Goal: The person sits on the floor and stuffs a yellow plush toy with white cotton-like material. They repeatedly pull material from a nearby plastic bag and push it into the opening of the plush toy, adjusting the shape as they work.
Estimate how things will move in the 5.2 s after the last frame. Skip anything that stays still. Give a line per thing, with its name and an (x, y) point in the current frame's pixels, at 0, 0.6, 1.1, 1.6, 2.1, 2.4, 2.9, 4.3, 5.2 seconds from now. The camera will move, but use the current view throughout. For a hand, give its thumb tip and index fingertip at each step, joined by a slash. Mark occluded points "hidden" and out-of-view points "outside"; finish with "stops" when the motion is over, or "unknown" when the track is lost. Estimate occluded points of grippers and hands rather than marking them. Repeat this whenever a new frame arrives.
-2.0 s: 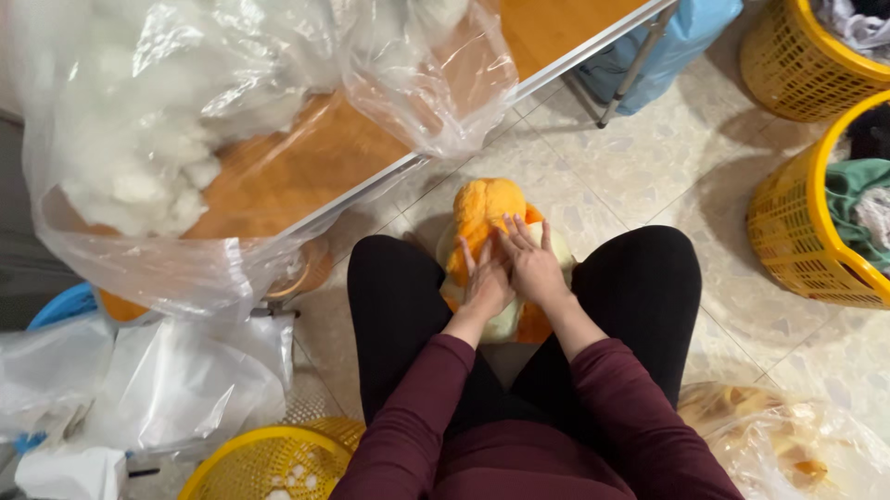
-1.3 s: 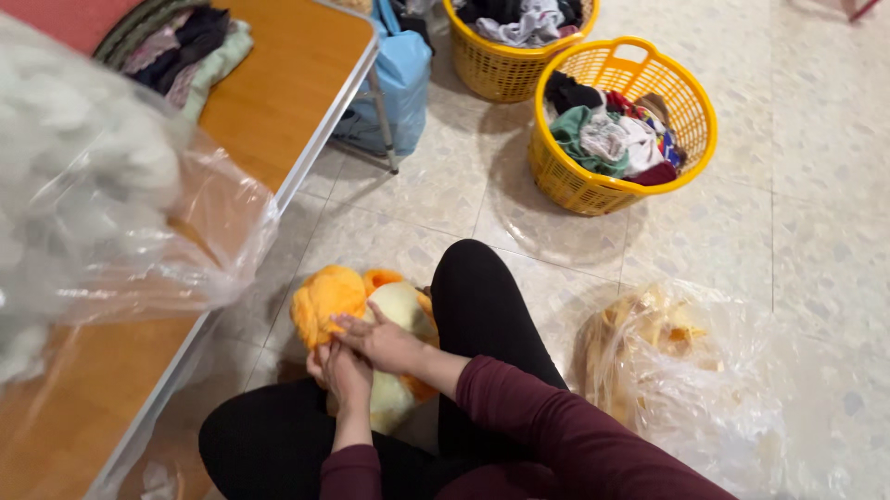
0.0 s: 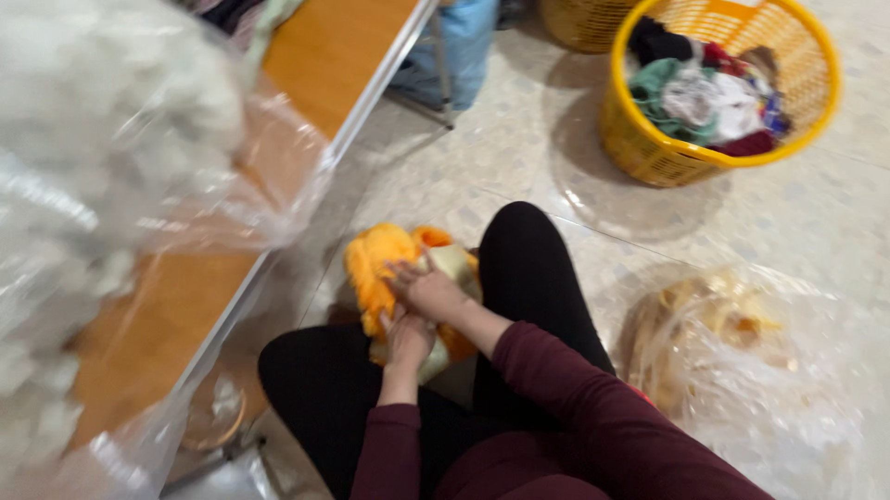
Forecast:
orange and cream plush toy: (409, 289) (406, 292) (405, 297) (399, 302) (398, 303) (401, 302) (406, 307) (405, 307) (410, 298)
left hand: (432, 326)/(431, 316) (433, 322)/(436, 313) (434, 315)/(416, 280) (437, 323)/(416, 293) (399, 315)/(397, 307) (367, 308)/(359, 296) (227, 265)/(212, 252) (323, 325)/(321, 318) (423, 324)/(421, 303)
right hand: (405, 298)/(383, 275) (424, 300)/(408, 262) (431, 294)/(402, 270) (418, 311)/(389, 289) (415, 309)/(395, 281) (412, 313)/(396, 281) (427, 305)/(400, 280) (427, 301)/(399, 277) (426, 308)/(402, 283)

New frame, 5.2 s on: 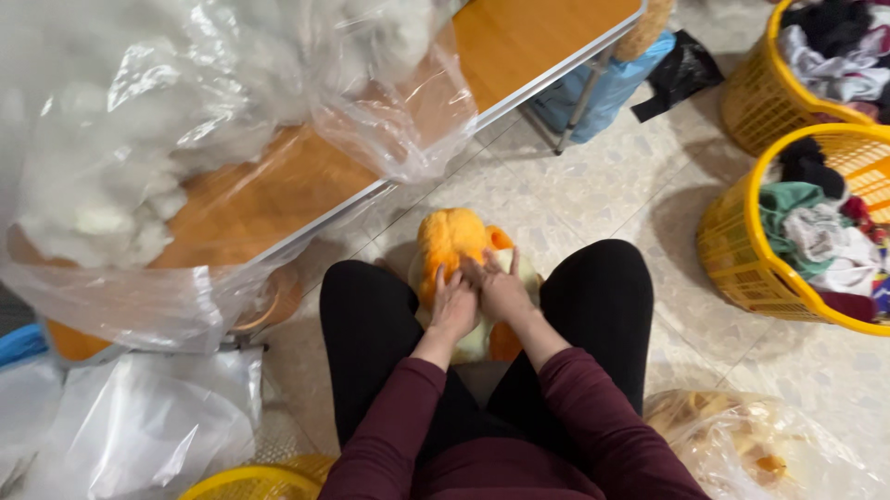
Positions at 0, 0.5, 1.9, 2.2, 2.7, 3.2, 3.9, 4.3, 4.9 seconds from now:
clear plastic bag of white stuffing: (202, 132) (202, 132) (202, 132) (202, 132) (202, 132) (202, 132) (202, 132) (202, 132) (177, 73)
left hand: (472, 303)/(477, 284) (474, 300)/(480, 275) (462, 290)/(450, 256) (452, 287)/(448, 254) (453, 286)/(448, 255) (455, 293)/(439, 254) (422, 246)/(401, 222) (308, 145)/(248, 134) (291, 143)/(263, 130)
right hand: (482, 291)/(470, 258) (484, 289)/(470, 253) (464, 288)/(460, 254) (478, 280)/(466, 245) (468, 291)/(453, 256) (466, 288)/(457, 253) (471, 278)/(453, 246) stops

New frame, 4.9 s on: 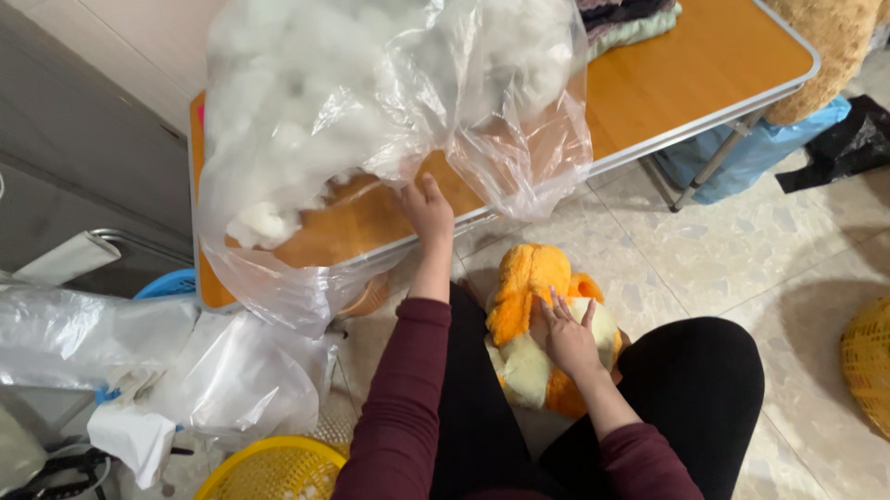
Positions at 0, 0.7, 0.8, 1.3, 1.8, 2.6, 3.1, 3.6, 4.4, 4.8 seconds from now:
clear plastic bag of white stuffing: (375, 122) (363, 167) stops
larger clump of white stuffing: hidden hidden hidden (451, 213) (456, 207) (515, 291) (541, 321) (535, 305) (545, 310) hidden
left hand: (428, 177)/(409, 162) (438, 242)/(425, 222) (435, 222)/(423, 204) (478, 277)/(464, 251) (474, 225)/(446, 200) (515, 306)/(505, 294) (547, 342)/(552, 337) (541, 374)/(549, 339) (541, 348)/(549, 319) (563, 368)/(566, 345)
right hand: (560, 335)/(545, 299) (560, 337)/(545, 300) (561, 340)/(546, 303) (559, 334)/(547, 298) (563, 336)/(549, 298) (556, 331)/(553, 302) (561, 346)/(558, 338) (555, 343)/(560, 305) (556, 342)/(559, 306) (546, 344)/(538, 311)

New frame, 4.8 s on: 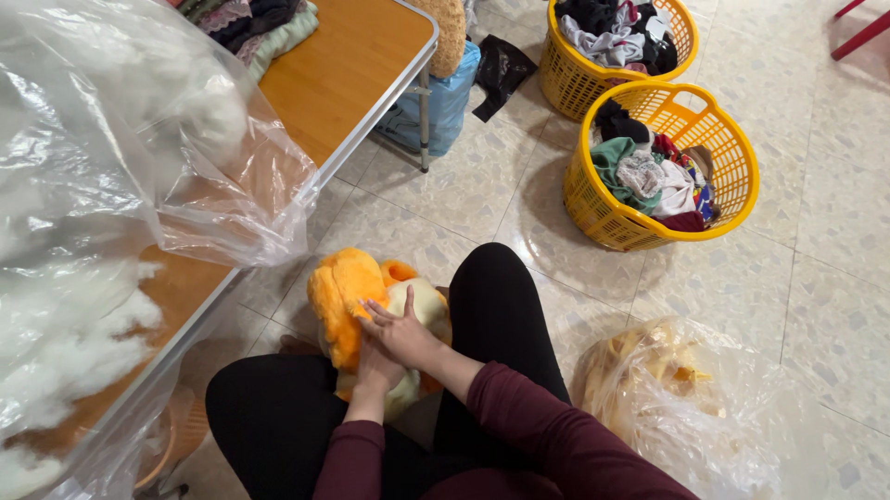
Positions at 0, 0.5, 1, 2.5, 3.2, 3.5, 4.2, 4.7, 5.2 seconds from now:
orange and cream plush toy: (373, 325) (371, 320) (382, 313) (369, 314) (357, 311) (355, 312) (359, 314) (360, 321) (370, 310)
left hand: (411, 343)/(404, 321) (398, 350)/(387, 320) (391, 335)/(386, 321) (384, 333)/(377, 324) (341, 319)/(317, 319) (336, 322)/(311, 319) (347, 318)/(322, 317) (339, 321)/(320, 316) (363, 326)/(322, 306)
right hand: (384, 334)/(359, 312) (388, 329)/(373, 292) (389, 322)/(376, 284) (386, 308)/(367, 280) (378, 314)/(370, 287) (394, 295)/(401, 268) (400, 299)/(393, 257) (372, 330)/(365, 276) (398, 300)/(375, 277)

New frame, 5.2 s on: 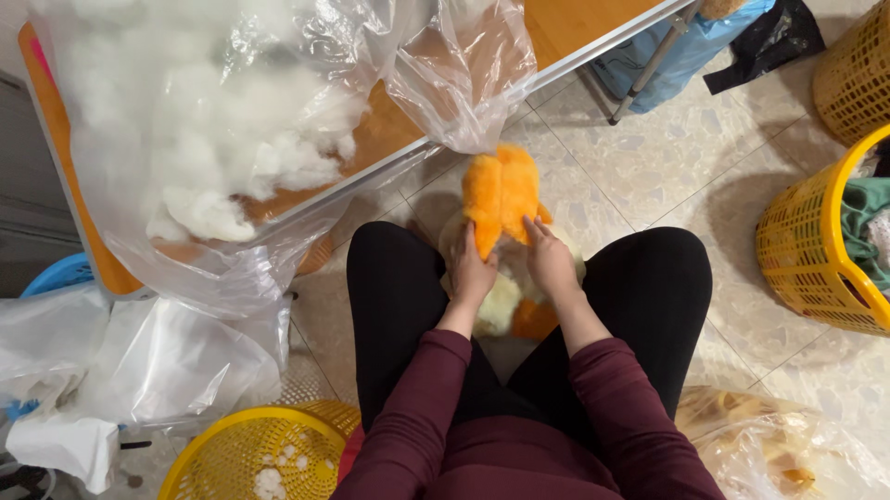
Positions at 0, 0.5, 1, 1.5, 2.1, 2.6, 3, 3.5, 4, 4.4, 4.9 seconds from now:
left hand: (494, 254)/(468, 217) (489, 258)/(454, 229) (491, 245)/(453, 216) (480, 240)/(471, 227) (474, 244)/(472, 241) (476, 243)/(477, 238) (495, 258)/(506, 251) (503, 271)/(508, 264) (497, 264)/(510, 258) (499, 276)/(506, 262) (493, 250)/(497, 242)
right hand: (537, 248)/(528, 216) (510, 276)/(494, 241) (522, 261)/(503, 241) (531, 251)/(529, 220) (508, 272)/(556, 223) (505, 267)/(542, 220) (509, 260)/(541, 223) (513, 252)/(533, 213) (519, 260)/(584, 225) (520, 255)/(574, 220) (508, 292)/(552, 226)

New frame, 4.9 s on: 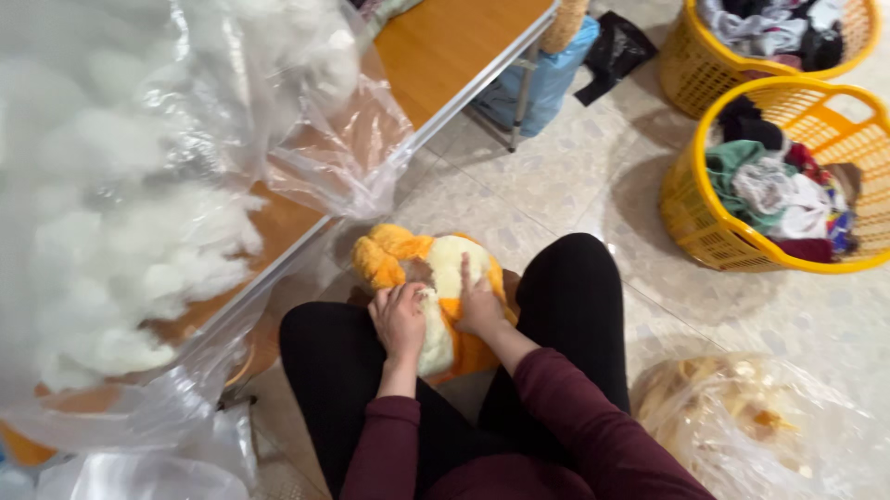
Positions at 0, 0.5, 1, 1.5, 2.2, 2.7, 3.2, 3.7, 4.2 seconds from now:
orange and cream plush toy: (437, 294) (420, 287) (423, 287) (420, 273) (448, 274) (452, 275) (454, 269) (462, 281) (455, 278)
left hand: (419, 298)/(421, 290) (409, 314)/(420, 303) (418, 299)/(420, 294) (399, 284)/(400, 279) (458, 263)/(458, 265) (495, 279)/(493, 272) (460, 277)/(439, 247) (440, 279)/(424, 264) (421, 290)/(403, 267)
right hand: (455, 329)/(470, 256) (463, 266)/(436, 248) (477, 270)/(463, 223) (498, 235)/(485, 215) (479, 247)/(502, 257) (479, 230)/(473, 232) (479, 222)/(469, 226) (481, 289)/(515, 241) (461, 291)/(485, 252)

